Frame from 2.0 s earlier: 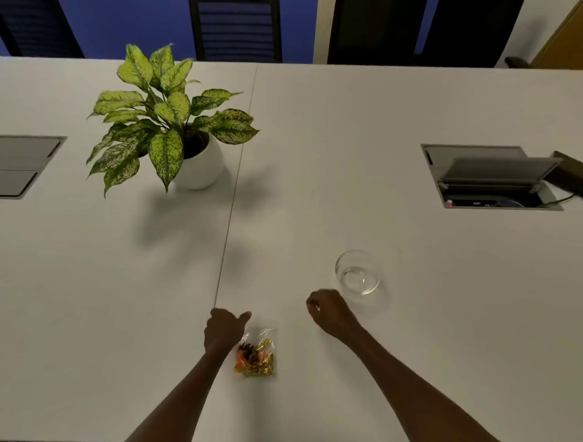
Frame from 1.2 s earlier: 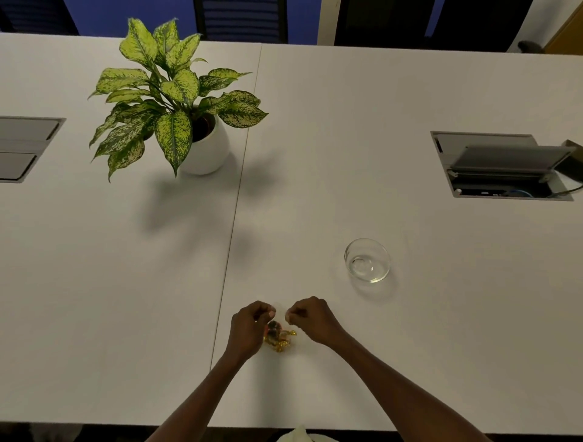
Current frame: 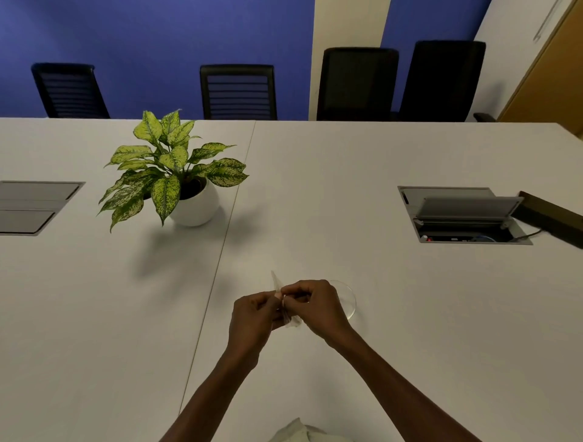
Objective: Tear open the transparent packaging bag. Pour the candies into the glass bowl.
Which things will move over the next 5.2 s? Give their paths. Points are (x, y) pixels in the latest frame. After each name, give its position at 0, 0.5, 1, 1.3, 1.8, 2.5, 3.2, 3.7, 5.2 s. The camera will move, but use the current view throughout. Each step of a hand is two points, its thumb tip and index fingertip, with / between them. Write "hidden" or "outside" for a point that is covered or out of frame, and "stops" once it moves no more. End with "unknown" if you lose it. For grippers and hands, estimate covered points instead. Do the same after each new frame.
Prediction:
transparent plastic bag: (285, 303) (294, 288) (309, 296) (310, 301) (310, 295) (316, 292) (318, 296) (322, 290) (326, 299)
bunch of colorful wrapped candies: hidden hidden hidden (310, 319) (307, 315) (314, 293) (322, 301) (314, 306) (318, 306)
left hand: (279, 295)/(291, 295) (292, 289)/(298, 285) (302, 288)/(313, 293) (305, 285)/(310, 286) (302, 284)/(313, 283) (298, 282)/(300, 282) (292, 276)/(292, 276) (319, 289)/(334, 289) (313, 297)/(315, 298)
right hand: (284, 297)/(281, 290) (298, 289)/(294, 281) (311, 285)/(308, 290) (313, 284)/(309, 291) (315, 281)/(303, 286) (339, 277)/(341, 283) (336, 282)/(326, 285) (335, 272)/(335, 262) (346, 294)/(343, 304)

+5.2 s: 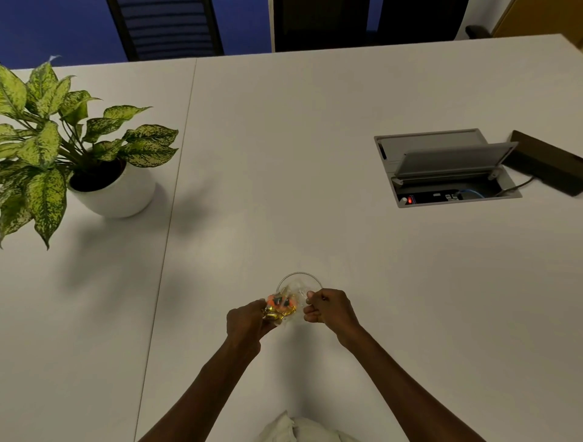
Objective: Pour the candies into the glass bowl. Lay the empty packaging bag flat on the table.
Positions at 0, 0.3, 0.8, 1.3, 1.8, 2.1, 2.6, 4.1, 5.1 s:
transparent plastic bag: (287, 304) (291, 305) (294, 306) (295, 307) (290, 290) (288, 281) (274, 281) (238, 339) (192, 394)
bunch of colorful wrapped candies: (281, 306) (286, 306) (302, 297) stops
left hand: (269, 306)/(271, 309) (272, 303)/(275, 305) (273, 298)/(275, 301) (270, 296)/(272, 296) (263, 294)/(267, 292) (260, 289)/(267, 284) (259, 274)/(267, 269) (218, 332)/(222, 329) (177, 396)/(168, 390)
right hand: (310, 294)/(308, 306) (313, 297)/(311, 308) (317, 300)/(312, 307) (322, 305)/(317, 306) (306, 291)/(310, 287) (293, 303)/(294, 296) (301, 306)/(302, 297) (260, 340)/(265, 329) (212, 398)/(215, 392)

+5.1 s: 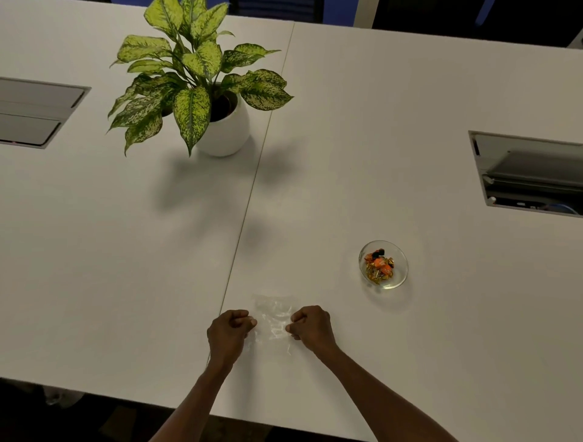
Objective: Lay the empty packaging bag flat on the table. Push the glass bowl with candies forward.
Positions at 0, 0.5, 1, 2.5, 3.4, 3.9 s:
bunch of colorful wrapped candies: (378, 266) (378, 266) (378, 266) (378, 266) (384, 208) (374, 168)
small glass bowl: (383, 264) (383, 264) (383, 264) (383, 264) (386, 204) (375, 164)
left hand: (257, 323)/(250, 315) (262, 336)/(265, 308) (255, 345)/(256, 306) (353, 256)/(353, 257) (365, 194)/(365, 196) (358, 155)/(358, 158)
right hand: (288, 333)/(293, 328) (289, 354)/(290, 315) (288, 361)/(291, 315) (403, 271)/(409, 269) (404, 205)/(416, 218) (392, 164)/(396, 175)

